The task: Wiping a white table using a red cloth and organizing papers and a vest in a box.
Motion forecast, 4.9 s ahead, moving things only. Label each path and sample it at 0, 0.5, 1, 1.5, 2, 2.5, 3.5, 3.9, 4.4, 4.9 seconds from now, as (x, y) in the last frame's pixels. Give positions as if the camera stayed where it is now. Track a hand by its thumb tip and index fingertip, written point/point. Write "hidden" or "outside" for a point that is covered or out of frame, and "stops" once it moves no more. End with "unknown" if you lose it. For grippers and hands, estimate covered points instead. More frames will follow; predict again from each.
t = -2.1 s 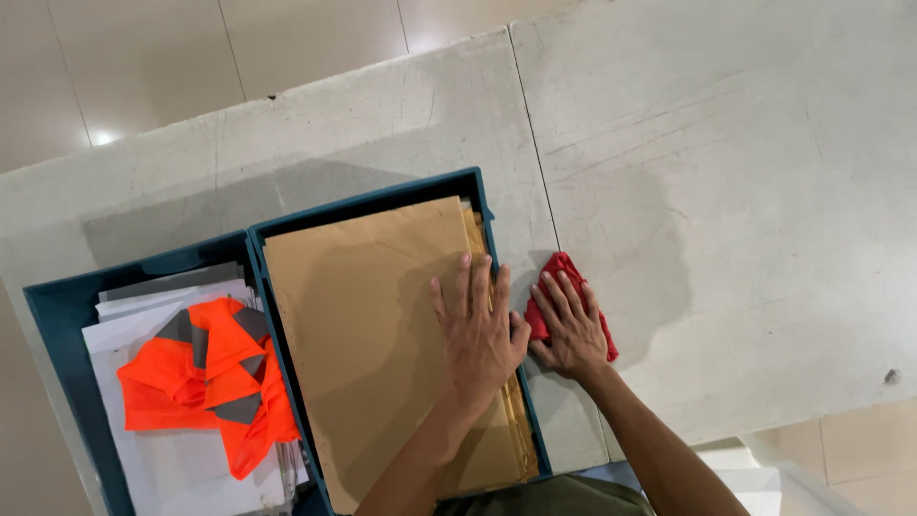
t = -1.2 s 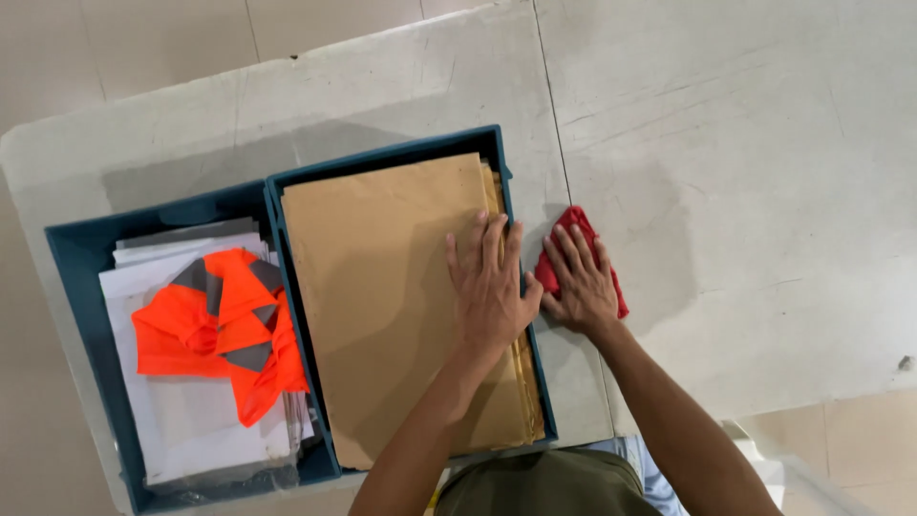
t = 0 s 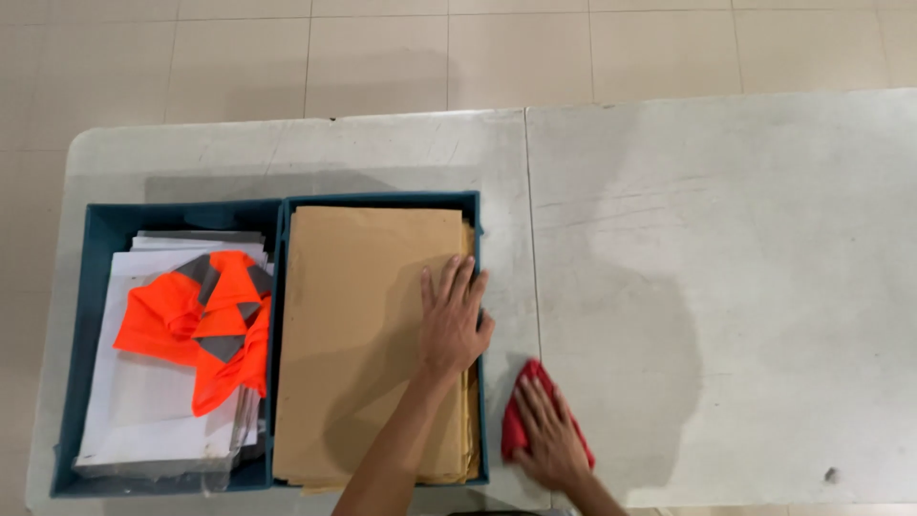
red cloth: (542, 420) (521, 266) (518, 291) (517, 349) (529, 401) (554, 403) stops
teal box of brown envelopes: (378, 341) (378, 341) (378, 341) (378, 341) (378, 341) (386, 329) (425, 323) (407, 358) (628, 336) (819, 325)
left hand: (484, 314)/(481, 272) (483, 310)/(488, 274) (481, 307)/(486, 284) (483, 309)/(482, 293) (498, 306)/(480, 273) (291, 393)/(267, 383) (321, 325)/(321, 333) (320, 364)/(316, 380) (608, 343)/(586, 371) (849, 313)/(814, 337)
right hand: (512, 451)/(520, 389) (491, 295)/(496, 241) (487, 324)/(491, 271) (490, 385)/(489, 328) (506, 442)/(509, 376) (474, 369)/(488, 346) (503, 326)/(516, 341) (522, 353)/(535, 369) (817, 352)/(815, 368) outside

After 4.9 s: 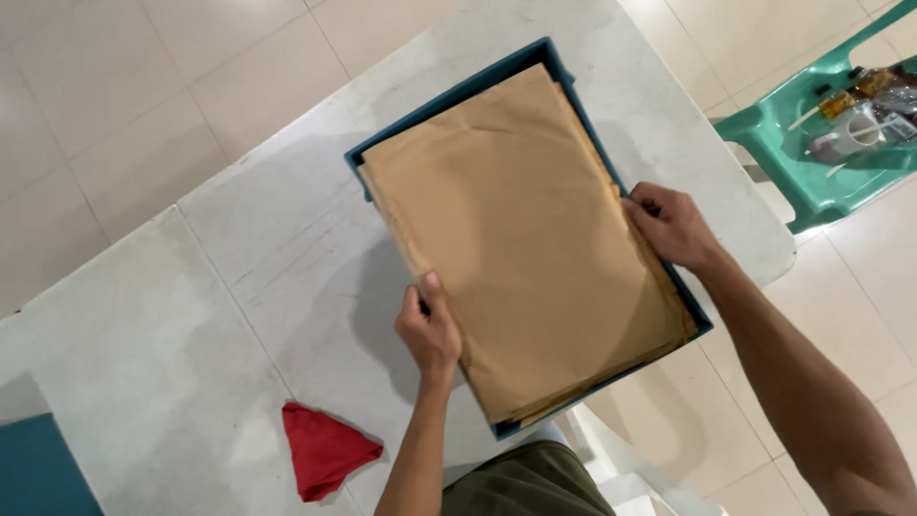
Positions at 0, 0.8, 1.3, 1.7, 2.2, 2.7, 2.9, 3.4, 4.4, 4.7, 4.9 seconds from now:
teal box of brown envelopes: (527, 241) (583, 165) (598, 136) stops
teal box with white papers and orange vest: (36, 473) (36, 473) (36, 473) (36, 473) outside (62, 508) (60, 510) (83, 500) (156, 482) (260, 383) (360, 315)
left hand: (431, 275)/(435, 302) (507, 173)/(508, 200) (434, 325)/(440, 341) (270, 427)/(278, 434) outside outside outside outside outside (109, 482)/(90, 510) (236, 393)/(220, 419)
right hand: (626, 202)/(633, 214) (689, 116)/(700, 132) (656, 144)/(664, 146) (373, 352)/(377, 341) outside/(237, 501) outside outside outside (148, 511)/(158, 508) (297, 401)/(306, 402) (422, 318)/(438, 320)

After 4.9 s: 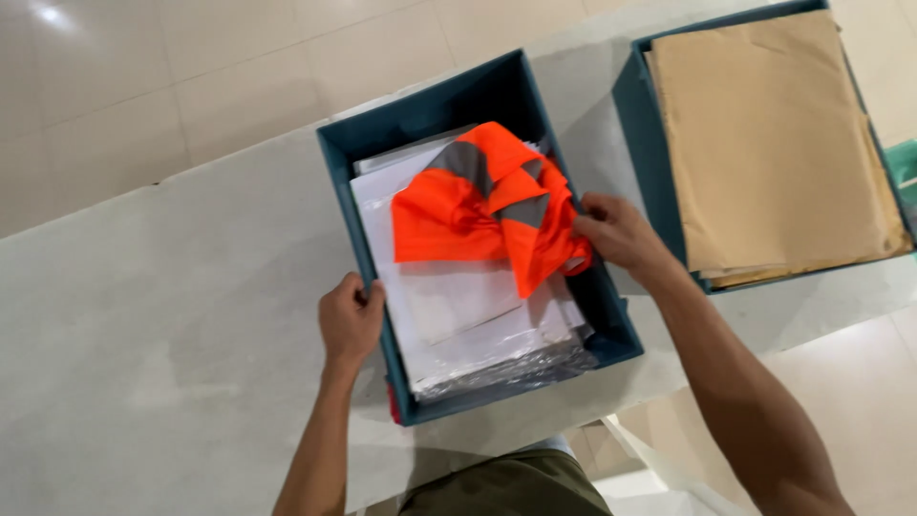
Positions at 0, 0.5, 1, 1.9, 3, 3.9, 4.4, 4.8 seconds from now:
red cloth: (394, 403) (394, 403) (394, 403) (394, 403) (394, 403) (398, 389) (393, 376) (350, 273)
teal box with white papers and orange vest: (477, 241) (546, 195) stops
left hand: (380, 282)/(362, 304) (474, 230)/(462, 250) (473, 237)/(460, 252) (482, 242)/(457, 212) (458, 264)/(465, 251) (277, 407)/(247, 386) stops
right hand: (577, 223)/(590, 227) (648, 177)/(660, 174) (639, 157)/(658, 146) (655, 178)/(648, 132) (575, 231)/(586, 196) (375, 417)/(369, 373) (361, 389)/(367, 345) (317, 293)/(316, 251)

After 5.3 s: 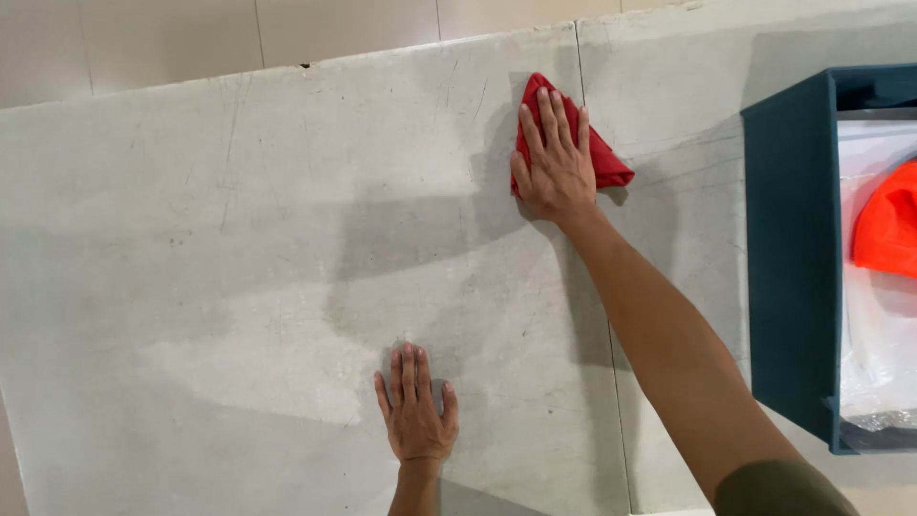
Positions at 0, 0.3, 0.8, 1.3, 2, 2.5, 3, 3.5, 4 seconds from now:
red cloth: (562, 145) (562, 225) (585, 462) (572, 445) (516, 327) (520, 353) stops
left hand: (446, 385)/(418, 349) (447, 387)/(419, 351) (462, 392)/(433, 351) (451, 390)/(431, 353) (455, 404)/(428, 361) (447, 426)/(426, 385) (447, 450)/(423, 414) (457, 483)/(433, 457) (455, 480)/(439, 457)
right hand: (514, 155)/(529, 103) (515, 236)/(531, 186) (541, 481)/(557, 431) (525, 449)/(551, 402) (463, 343)/(490, 294) (486, 434)/(512, 395) (531, 453)/(544, 413) (544, 475)/(550, 434) (545, 447)/(552, 413)

